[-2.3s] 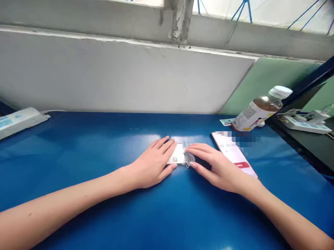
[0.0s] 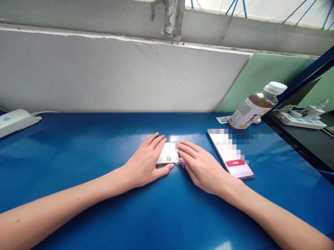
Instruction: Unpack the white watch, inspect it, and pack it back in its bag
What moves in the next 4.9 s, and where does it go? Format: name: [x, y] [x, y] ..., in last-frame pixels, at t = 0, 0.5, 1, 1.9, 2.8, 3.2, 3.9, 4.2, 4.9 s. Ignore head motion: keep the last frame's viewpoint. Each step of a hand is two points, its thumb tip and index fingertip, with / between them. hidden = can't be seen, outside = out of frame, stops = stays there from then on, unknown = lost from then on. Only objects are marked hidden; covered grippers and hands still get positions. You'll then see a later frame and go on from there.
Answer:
clear plastic pouch with white card and round tag: [168, 153] [170, 158] [183, 146] [180, 163] [178, 158] [178, 157] [175, 150] stops
white wristwatch: hidden hidden [184, 145] [178, 153] [177, 149] [177, 149] [177, 144] [177, 148] [181, 151]
left hand: [172, 165]/[168, 141] [175, 171]/[175, 148] [170, 163]/[174, 144] [175, 183]/[174, 143] [174, 177]/[173, 142] [175, 177]/[173, 142] [167, 156]/[171, 140] [171, 165]/[172, 142] [168, 164]/[173, 143]
right hand: [183, 160]/[173, 152] [186, 154]/[178, 149] [201, 141]/[195, 142] [189, 149]/[181, 141] [184, 174]/[180, 141] [184, 174]/[181, 140] [187, 156]/[184, 141] [187, 155]/[185, 147] [187, 164]/[183, 142]

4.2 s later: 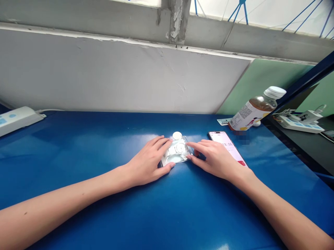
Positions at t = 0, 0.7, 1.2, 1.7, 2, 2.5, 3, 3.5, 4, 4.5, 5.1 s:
clear plastic pouch with white card and round tag: [175, 152] [176, 152] [178, 153] [179, 153] [181, 151] [183, 148] [179, 153] stops
left hand: [173, 164]/[175, 143] [171, 164]/[175, 143] [172, 166]/[168, 140] [173, 167]/[168, 140] [171, 163]/[170, 142] [170, 159]/[172, 134] [170, 167]/[173, 141] [172, 165]/[171, 140] [171, 166]/[169, 141] [172, 166]/[170, 141] [171, 167]/[171, 144]
right hand: [189, 155]/[186, 148] [189, 164]/[185, 143] [193, 168]/[186, 141] [193, 167]/[188, 139] [192, 167]/[187, 140] [198, 146]/[193, 143] [193, 152]/[189, 138] [190, 167]/[186, 139] [190, 166]/[186, 140] [188, 162]/[187, 140] [189, 153]/[183, 144]

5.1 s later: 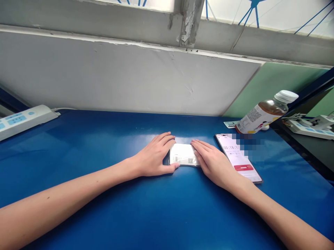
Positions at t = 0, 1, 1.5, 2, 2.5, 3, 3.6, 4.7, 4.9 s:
left hand: [178, 167]/[178, 145] [173, 163]/[175, 145] [172, 165]/[178, 144] [178, 162]/[177, 144] [178, 163]/[178, 147] [178, 164]/[180, 147] [177, 163]/[178, 145] [176, 160]/[177, 142] [176, 160]/[177, 142]
right hand: [196, 154]/[189, 144] [202, 151]/[191, 143] [195, 159]/[191, 154] [196, 156]/[191, 151] [194, 161]/[191, 155] [193, 159]/[189, 157] [193, 157]/[189, 154] [196, 158]/[192, 148] [193, 159]/[191, 153]

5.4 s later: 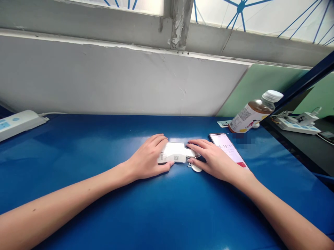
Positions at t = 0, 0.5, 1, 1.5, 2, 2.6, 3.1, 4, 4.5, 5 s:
clear plastic pouch with white card and round tag: [173, 153] [172, 152] [172, 152] [164, 151] stops
white wristwatch: [189, 151] [193, 147] [200, 139] [195, 140] [196, 152] [176, 131] [177, 128] [180, 132] [182, 125] [188, 116]
left hand: [171, 162]/[171, 146] [171, 161]/[170, 146] [170, 161]/[170, 145] [173, 154]/[171, 128] [175, 156]/[183, 159] [188, 155]/[196, 167] [182, 151]/[192, 166] [188, 154]/[187, 158] [186, 150]/[194, 165] [190, 163]/[191, 146]
right hand: [190, 159]/[186, 148] [198, 151]/[193, 144] [205, 143]/[199, 136] [201, 146]/[196, 136] [194, 158]/[187, 150] [173, 121]/[159, 131] [178, 118]/[160, 123] [179, 113]/[171, 118] [169, 130]/[160, 124] [188, 110]/[178, 110]

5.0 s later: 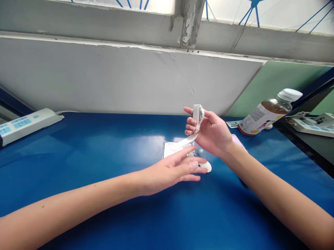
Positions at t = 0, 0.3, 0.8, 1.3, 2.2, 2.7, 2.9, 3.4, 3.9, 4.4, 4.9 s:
clear plastic pouch with white card and round tag: [176, 150] [176, 150] [176, 150] [176, 150] [176, 150] [176, 150] [184, 156] [183, 152] stops
white wristwatch: [199, 115] [187, 124] [188, 136] [188, 137] [184, 129] [189, 141] [201, 151] [204, 147] [198, 153] [196, 153] [196, 152]
left hand: [203, 162]/[202, 146] [193, 143]/[195, 136] [199, 149]/[202, 165] [198, 149]/[198, 164] [185, 136]/[187, 144] [183, 147]/[185, 141] [190, 165]/[189, 139] [184, 160]/[186, 144] [184, 160]/[188, 145] stops
right hand: [199, 108]/[188, 108] [188, 117]/[185, 122] [186, 117]/[173, 124] [190, 114]/[172, 123] [186, 119]/[176, 120] [191, 148]/[186, 142] [207, 159]/[201, 149] [216, 155]/[211, 148] [205, 162]/[194, 151] [206, 161]/[198, 161] [206, 160]/[197, 154]

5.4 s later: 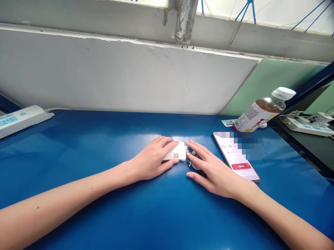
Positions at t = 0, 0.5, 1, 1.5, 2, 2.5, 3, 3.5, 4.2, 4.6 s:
right hand: [190, 174]/[183, 157] [189, 176]/[185, 156] [194, 164]/[189, 148] [194, 165]/[190, 153] [192, 170]/[184, 151] [192, 163]/[182, 151] [192, 165]/[181, 151] [188, 171]/[179, 152] [190, 163]/[179, 155] [188, 161]/[179, 152]

